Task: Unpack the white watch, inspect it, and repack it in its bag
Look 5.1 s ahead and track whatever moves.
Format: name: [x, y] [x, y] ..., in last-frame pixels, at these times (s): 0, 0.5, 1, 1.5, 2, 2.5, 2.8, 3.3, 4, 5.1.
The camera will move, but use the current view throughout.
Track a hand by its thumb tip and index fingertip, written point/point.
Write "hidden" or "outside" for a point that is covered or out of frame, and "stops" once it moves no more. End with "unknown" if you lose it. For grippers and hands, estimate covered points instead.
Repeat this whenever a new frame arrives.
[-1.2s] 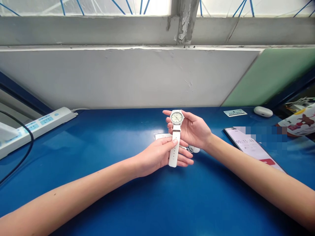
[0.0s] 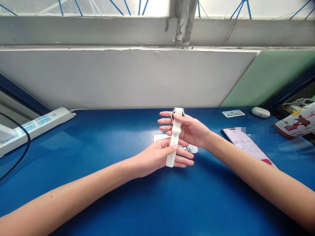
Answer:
white wristwatch: [177, 127] [177, 127] [182, 117] [176, 130] [179, 134] [178, 133] [179, 132] [178, 129] [174, 130] [190, 138]
left hand: [183, 145]/[189, 147] [183, 147]/[190, 148] [173, 129]/[188, 136] [184, 140]/[187, 152] [193, 151]/[192, 154] [188, 144]/[189, 152] [185, 143]/[190, 152] [184, 137]/[187, 148] [169, 135]/[174, 133] [170, 150]/[172, 138]
right hand: [172, 115]/[162, 114] [182, 106]/[172, 115] [184, 97]/[176, 111] [169, 114]/[159, 118] [175, 105]/[157, 120] [172, 127]/[162, 114] [173, 124]/[163, 113] [180, 104]/[164, 110] [182, 134]/[174, 123] [200, 139]/[195, 138]

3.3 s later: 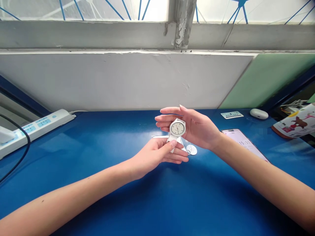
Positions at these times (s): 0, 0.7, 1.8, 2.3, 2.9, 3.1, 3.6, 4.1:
white wristwatch: [177, 130] [172, 132] [189, 140] [185, 141] [182, 142] [185, 142] [180, 142] [181, 144]
left hand: [183, 138]/[185, 149] [168, 136]/[173, 135] [169, 152]/[171, 139] [169, 152]/[172, 139] stops
right hand: [178, 106]/[163, 112] [180, 135]/[172, 125] [199, 141]/[194, 140] [194, 145]/[189, 141] [192, 146]/[185, 142] [196, 144]/[188, 139] [191, 147]/[181, 146] [192, 148]/[184, 146]

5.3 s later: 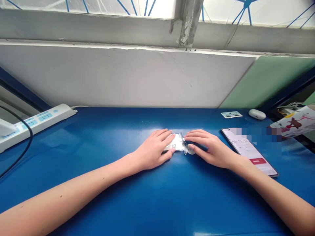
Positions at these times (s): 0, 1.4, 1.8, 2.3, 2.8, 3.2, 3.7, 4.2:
right hand: [190, 147]/[183, 142] [187, 150]/[179, 142] [186, 151]/[176, 141] [183, 153]/[176, 141] [182, 156]/[175, 141] [179, 158]/[172, 143] [185, 146]/[177, 141] [190, 140]/[180, 132]

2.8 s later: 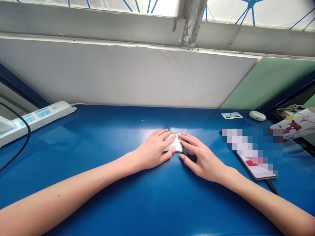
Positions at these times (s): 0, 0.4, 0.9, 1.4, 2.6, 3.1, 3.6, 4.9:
white wristwatch: hidden hidden hidden hidden [191, 135] [187, 140] [181, 146] [180, 143]
clear plastic bag with white card and round tag: [174, 144] [174, 144] [175, 142] [175, 142] [188, 136] [187, 144] [183, 151] [180, 146]
left hand: [173, 150]/[177, 139] [174, 151]/[178, 140] [174, 152]/[177, 137] [175, 150]/[179, 135] [173, 149]/[178, 129] [175, 158]/[179, 126] [177, 171]/[181, 135] [176, 162]/[177, 134]
right hand: [182, 156]/[175, 141] [179, 158]/[172, 142] [185, 146]/[177, 141] [190, 140]/[181, 131] [203, 129]/[200, 129] [195, 128]/[191, 128] [188, 141]/[181, 131] [188, 162]/[182, 131]

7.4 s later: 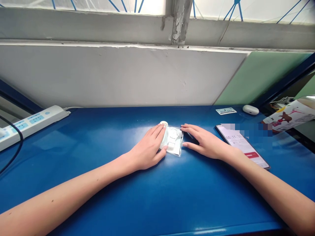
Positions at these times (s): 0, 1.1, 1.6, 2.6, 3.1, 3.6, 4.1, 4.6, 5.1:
clear plastic bag with white card and round tag: [172, 140] [170, 139] [170, 138] [171, 137] [171, 136] [170, 134] [173, 133] [175, 138] [172, 136]
left hand: [168, 149]/[169, 129] [168, 151]/[169, 131] [167, 149]/[162, 130] [167, 149]/[162, 128] [167, 149]/[161, 127] [166, 142]/[162, 129] [165, 143]/[164, 124] [164, 146]/[167, 124] [165, 149]/[164, 128]

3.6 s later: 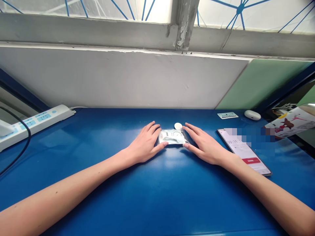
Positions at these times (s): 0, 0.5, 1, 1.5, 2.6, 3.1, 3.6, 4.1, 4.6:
left hand: [168, 144]/[164, 131] [167, 145]/[166, 126] [165, 148]/[170, 126] [166, 151]/[166, 130] [166, 148]/[162, 130] stops
right hand: [184, 146]/[182, 127] [192, 135]/[188, 134] [191, 135]/[188, 130] [185, 147]/[183, 126] [185, 147]/[184, 129] [185, 146]/[185, 128] unknown

